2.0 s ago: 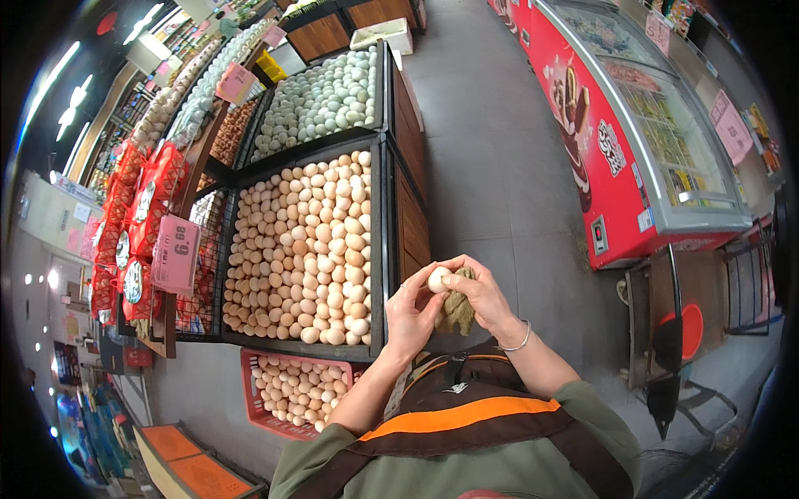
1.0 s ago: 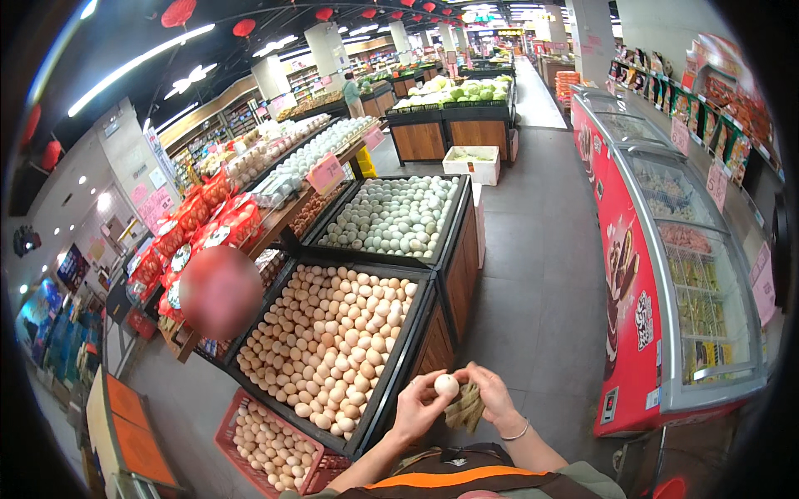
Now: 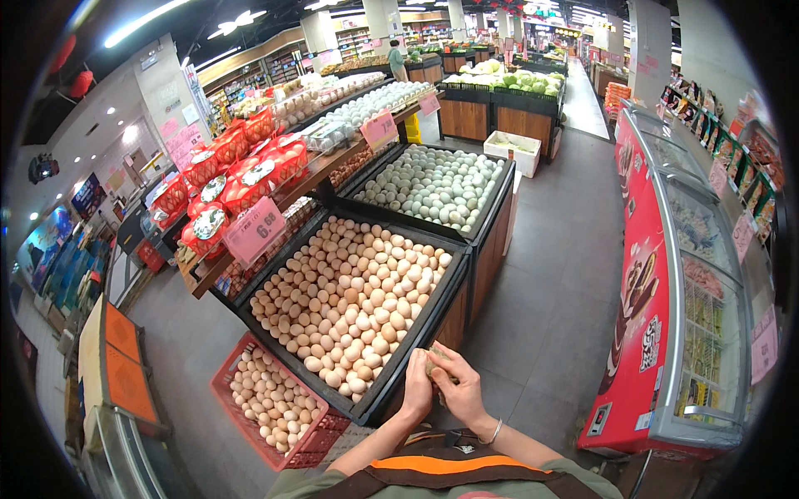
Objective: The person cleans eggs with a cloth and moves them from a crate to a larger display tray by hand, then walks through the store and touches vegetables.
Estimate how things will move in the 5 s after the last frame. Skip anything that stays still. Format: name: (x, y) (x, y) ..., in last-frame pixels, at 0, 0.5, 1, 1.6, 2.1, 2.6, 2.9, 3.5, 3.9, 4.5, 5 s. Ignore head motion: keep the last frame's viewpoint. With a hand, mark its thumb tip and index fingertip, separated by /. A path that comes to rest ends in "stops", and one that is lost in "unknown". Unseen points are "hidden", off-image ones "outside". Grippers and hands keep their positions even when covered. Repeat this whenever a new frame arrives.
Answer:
olive green cloth: (438, 371) (438, 361) (464, 370) (456, 392) (455, 390) (455, 360) (441, 350) (449, 355) (452, 330) (442, 357) (437, 360)
cream egg: (429, 367) (432, 360) (452, 366) (445, 368) (442, 370) (439, 360) (431, 352) (436, 349) (439, 347) (430, 335) (424, 344)
left hand: (420, 353)/(434, 358) (422, 349)/(436, 356) (443, 350)/(452, 356) (442, 352)/(447, 358) (437, 352)/(446, 359) (424, 339)/(444, 352) (423, 338)/(439, 346) (427, 332)/(442, 342) (432, 329)/(442, 340) (424, 312)/(435, 323) (425, 320)/(429, 332)
right hand: (436, 370)/(432, 353) (439, 369)/(433, 363) (468, 343)/(463, 339) (455, 362)/(454, 361) (455, 366)/(453, 362) (450, 359)/(451, 351) (432, 342)/(434, 338) (440, 336)/(445, 339) (445, 318)/(447, 319) (436, 334)/(441, 326) (426, 342)/(436, 335)

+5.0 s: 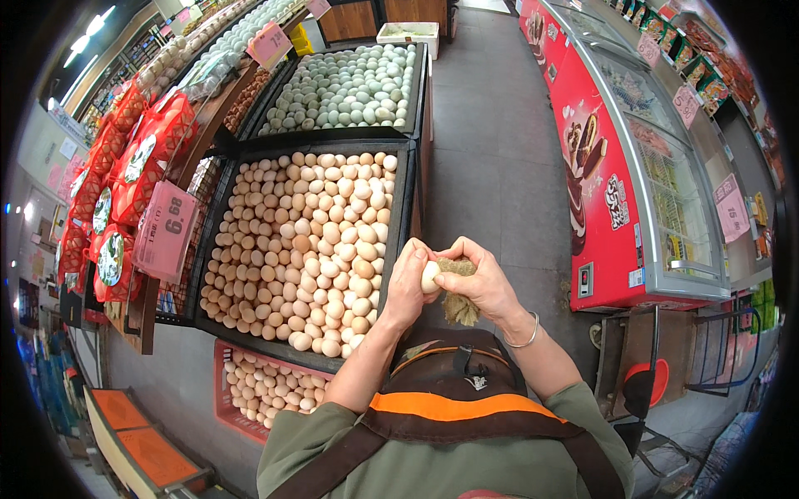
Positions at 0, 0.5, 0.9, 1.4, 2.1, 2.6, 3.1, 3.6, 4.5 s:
olive green cloth: (459, 292) (473, 293) (485, 288) (497, 282) (485, 250) (478, 257) (470, 245) (468, 278) (463, 276)
cream egg: (431, 277) (444, 281) (453, 278) (464, 273) (450, 250) (454, 259) (457, 267) (454, 275) (450, 290)
left hand: (421, 248)/(431, 260) (432, 250)/(443, 263) (443, 249)/(453, 261) (448, 243)/(461, 256) (435, 235)/(446, 238) (441, 239)/(455, 245) (434, 249)/(452, 253) (423, 262)/(440, 266) (425, 276)/(442, 279)
right hand: (438, 275)/(443, 262) (453, 279)/(456, 263) (465, 277)/(465, 260) (482, 268)/(476, 252) (489, 237)/(495, 238) (472, 241)/(482, 248) (461, 240)/(472, 245) (453, 269)/(466, 271) (450, 271)/(461, 272)

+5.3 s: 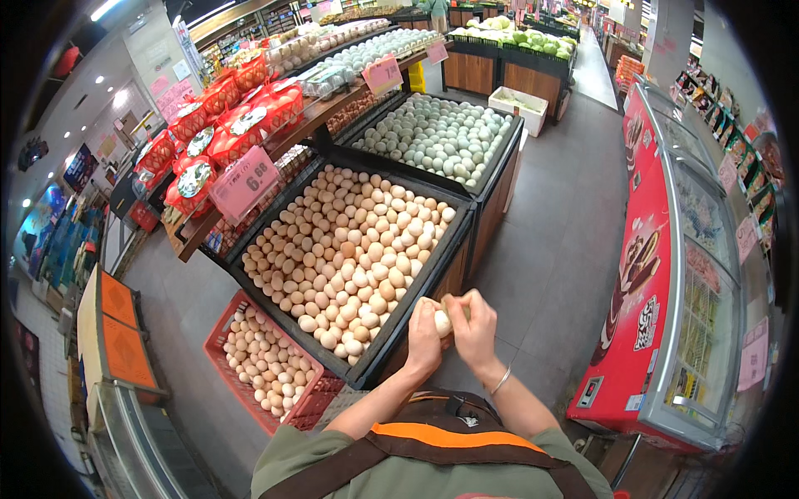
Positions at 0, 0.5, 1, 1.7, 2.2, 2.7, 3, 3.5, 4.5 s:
olive green cloth: (454, 311) (444, 322) (451, 317) (443, 329) (450, 313) (447, 319) (440, 326) stops
cream egg: (441, 323) (440, 325) (440, 328) (433, 323) (441, 333) (436, 333) (433, 330) (428, 326) (424, 318)
left hand: (427, 303)/(441, 310) (427, 301)/(439, 310) (431, 306)/(443, 312) (420, 307)/(434, 314) (427, 312)/(439, 321) (423, 311)/(433, 322) (420, 309)/(428, 318) (417, 304)/(427, 316) (411, 297)/(428, 293)
right hand: (448, 300)/(458, 307) (432, 320)/(446, 325) (442, 304)/(453, 310) (431, 327)/(443, 331) (438, 305)/(448, 311) (433, 309)/(440, 309) (426, 325)/(437, 311) (430, 318)/(434, 313) (432, 294)/(434, 297)

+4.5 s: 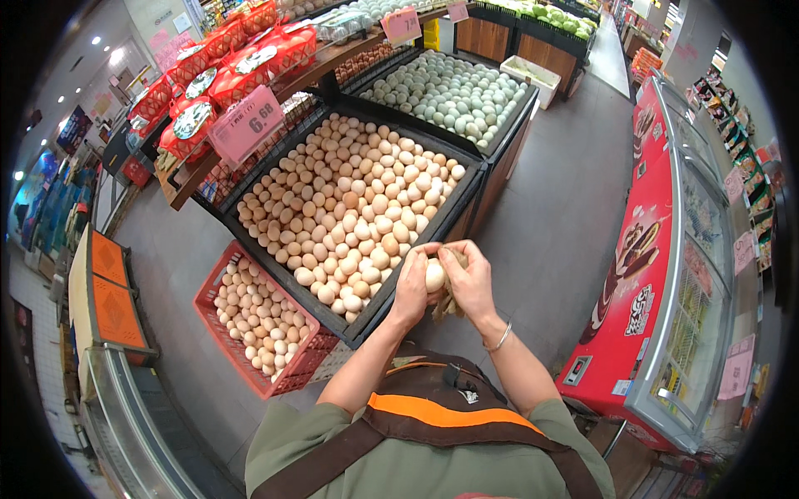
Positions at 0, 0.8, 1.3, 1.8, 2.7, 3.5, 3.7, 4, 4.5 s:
olive green cloth: (449, 284) (491, 358) (502, 381) (492, 381) (460, 321) (568, 235) (583, 213) (583, 184) (597, 122)
cream egg: (433, 276) (353, 267) hidden hidden hidden hidden hidden hidden hidden
left hand: (421, 252)/(439, 250) (358, 256)/(357, 261) (334, 177)/(331, 171) (333, 183)/(336, 178) (374, 254)/(376, 249) (567, 228)/(565, 227) (580, 205)/(580, 204) (576, 171)/(576, 172) (606, 127)/(609, 121)
right hand: (444, 251)/(445, 254) (500, 317)/(491, 324) (523, 352)/(513, 355) (516, 355)/(508, 359) (472, 296)/(467, 298) (570, 242)/(574, 242) (592, 216)/(592, 216) (598, 189)/(596, 185) (604, 132)/(595, 125)

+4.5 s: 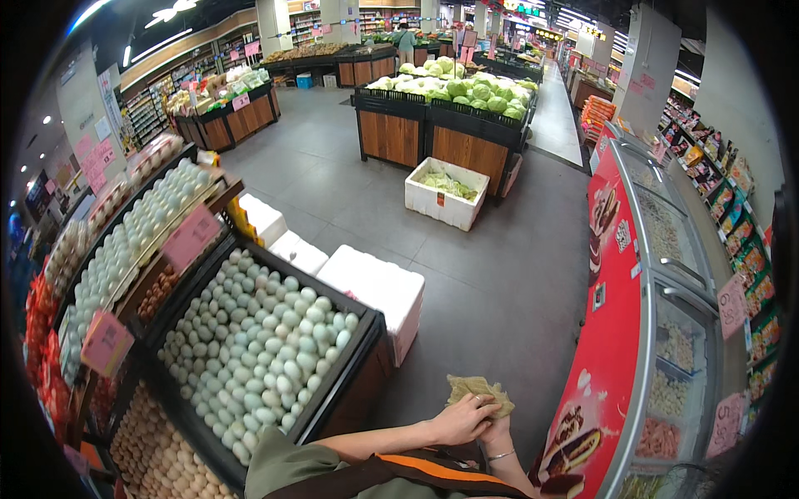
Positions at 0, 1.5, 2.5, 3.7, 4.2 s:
olive green cloth: (481, 393) (431, 290) outside outside outside
left hand: (487, 422)/(500, 403) (463, 392)/(467, 395) outside outside unknown
right hand: (500, 393)/(481, 387) (412, 276)/(417, 298) outside outside outside

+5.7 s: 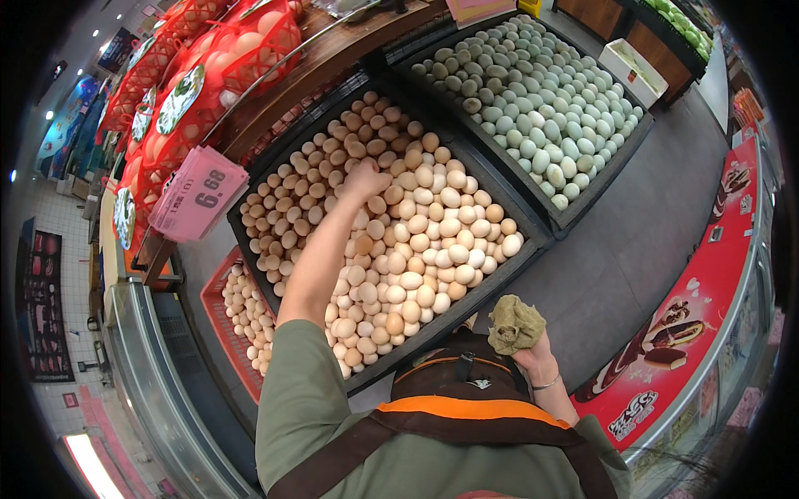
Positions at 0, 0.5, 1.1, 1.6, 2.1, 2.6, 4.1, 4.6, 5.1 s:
olive green cloth: (514, 324) (538, 320) (524, 314) (425, 333) (399, 350) (394, 351) (393, 364) (438, 350) (439, 344)
pale beige egg: hidden hidden hidden hidden hidden (254, 332) (260, 306) (351, 240) (352, 232)
left hand: (387, 177)/(375, 170) (395, 138)/(394, 121) (363, 140)/(364, 124) (256, 342)/(249, 336) (287, 330)/(264, 326) (254, 334)/(257, 327) (258, 308)/(263, 300) (350, 246)/(356, 231) (345, 238)/(349, 223)
right hand: (533, 305)/(508, 301) (557, 304)/(536, 297) (543, 297)/(517, 294) (442, 314)/(415, 316) (414, 333)/(391, 334) (407, 332)/(385, 333) (406, 344)/(380, 344) (459, 331)/(428, 328) (461, 325)/(431, 322)

